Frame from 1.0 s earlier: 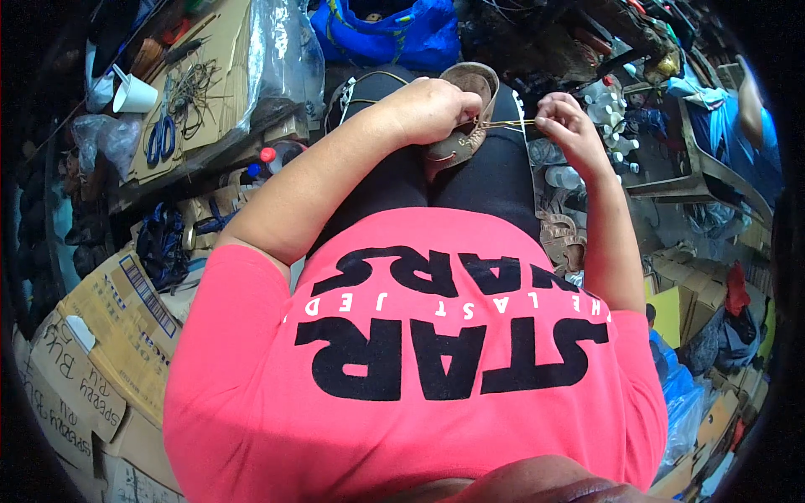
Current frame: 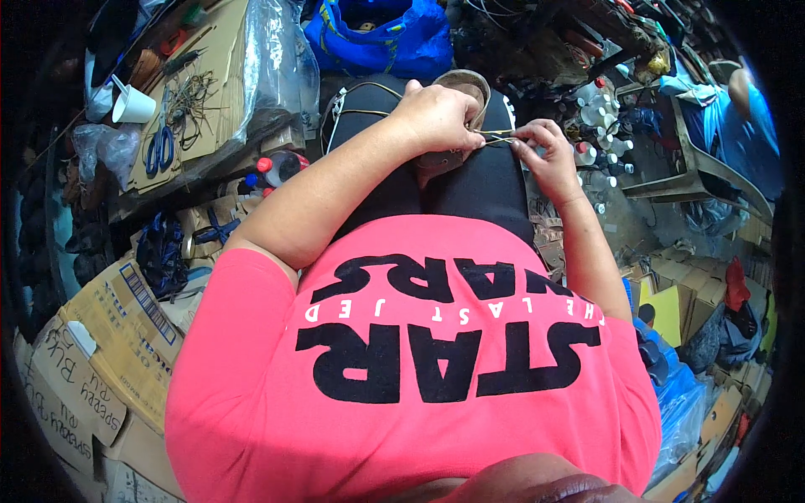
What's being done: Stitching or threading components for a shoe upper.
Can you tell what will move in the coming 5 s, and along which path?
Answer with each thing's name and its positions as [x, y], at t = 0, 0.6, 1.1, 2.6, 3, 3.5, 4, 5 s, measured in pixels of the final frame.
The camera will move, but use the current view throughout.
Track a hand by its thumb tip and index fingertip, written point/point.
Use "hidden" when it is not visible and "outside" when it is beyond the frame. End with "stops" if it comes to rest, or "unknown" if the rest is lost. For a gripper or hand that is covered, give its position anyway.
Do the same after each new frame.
tan leather lace: [496, 133] [475, 132] [473, 128] [463, 126] [479, 125] [474, 126] [466, 131] [462, 125]
left hand: [479, 147]/[458, 127] [448, 124]/[448, 124] [275, 95]/[282, 95] [388, 96]/[389, 69] [465, 125]/[460, 105] [466, 124]/[468, 116] [460, 128]/[471, 122] [332, 39]/[358, 59]
right hand: [516, 150]/[520, 138] [488, 133]/[488, 129] [573, 137]/[571, 136] [543, 131]/[535, 121] [497, 121]/[490, 115] [490, 133]/[483, 123] [493, 140]/[479, 133] [568, 95]/[550, 96]

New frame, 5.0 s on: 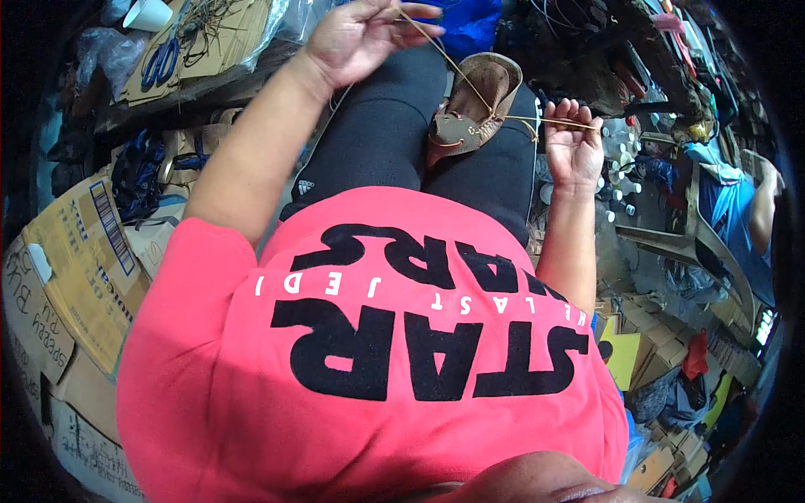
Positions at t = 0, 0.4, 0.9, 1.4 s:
tan leather lace: [493, 114] [499, 114] [500, 129] [500, 129]
left hand: outside/[402, 13] outside/[359, 18] [457, 153]/[461, 118] [462, 156]/[462, 127]
right hand: [602, 120]/[585, 115] [587, 150]/[574, 164] [515, 99]/[521, 77] [507, 99]/[522, 99]

